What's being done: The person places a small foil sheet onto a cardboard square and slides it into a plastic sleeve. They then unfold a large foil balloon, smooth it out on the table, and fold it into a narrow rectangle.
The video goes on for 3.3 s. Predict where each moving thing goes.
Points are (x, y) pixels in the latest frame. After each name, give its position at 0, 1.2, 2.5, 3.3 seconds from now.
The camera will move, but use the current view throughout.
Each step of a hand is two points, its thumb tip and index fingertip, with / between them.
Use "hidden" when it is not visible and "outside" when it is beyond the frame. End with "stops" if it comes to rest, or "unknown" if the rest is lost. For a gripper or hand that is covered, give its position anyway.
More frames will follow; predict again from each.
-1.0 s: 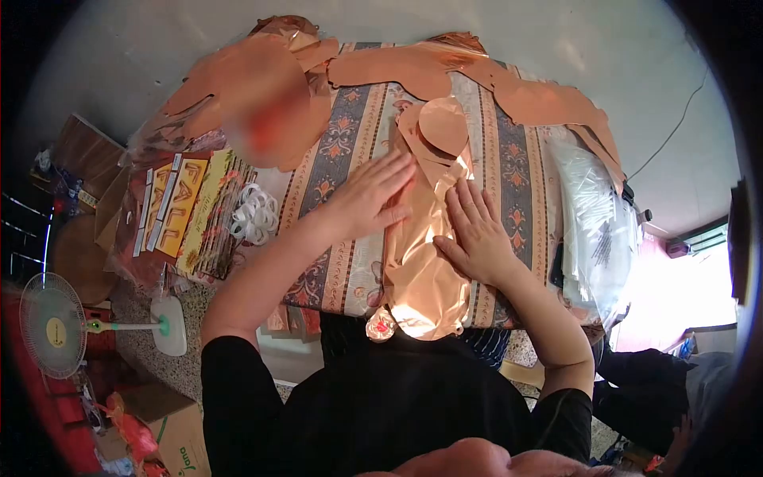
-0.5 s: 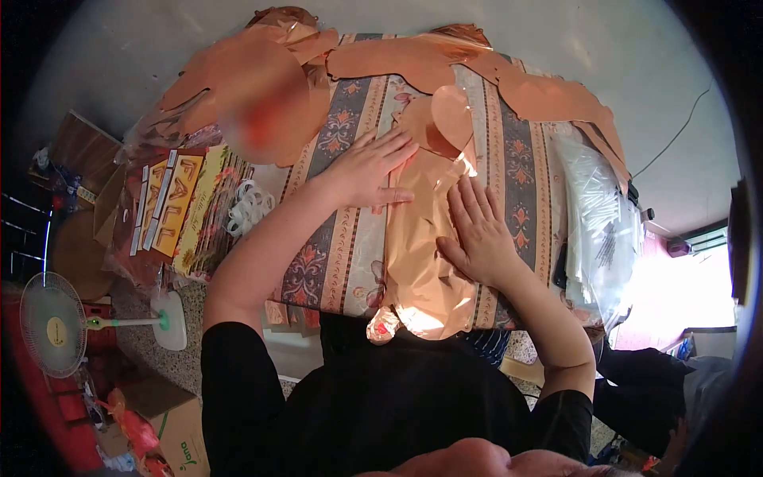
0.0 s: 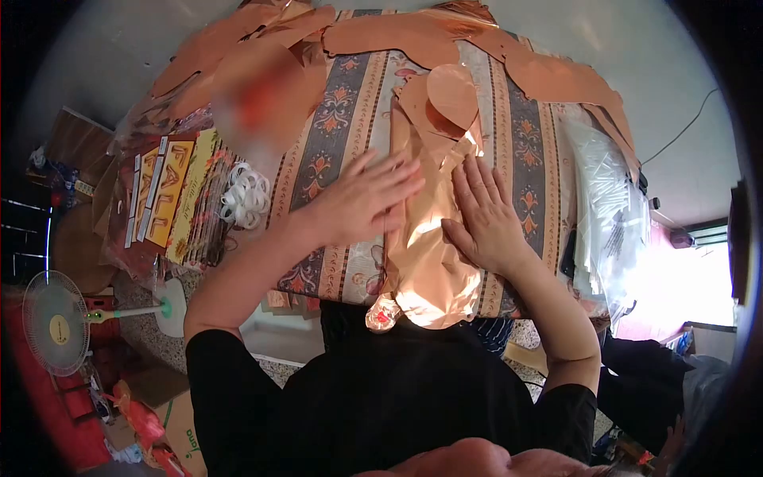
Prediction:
large rose-gold foil balloon: hidden (427, 211) (430, 246) (439, 216)
left hand: (403, 219)/(417, 170) (362, 307)/(385, 282) (391, 291)/(407, 282) (399, 251)/(404, 245)

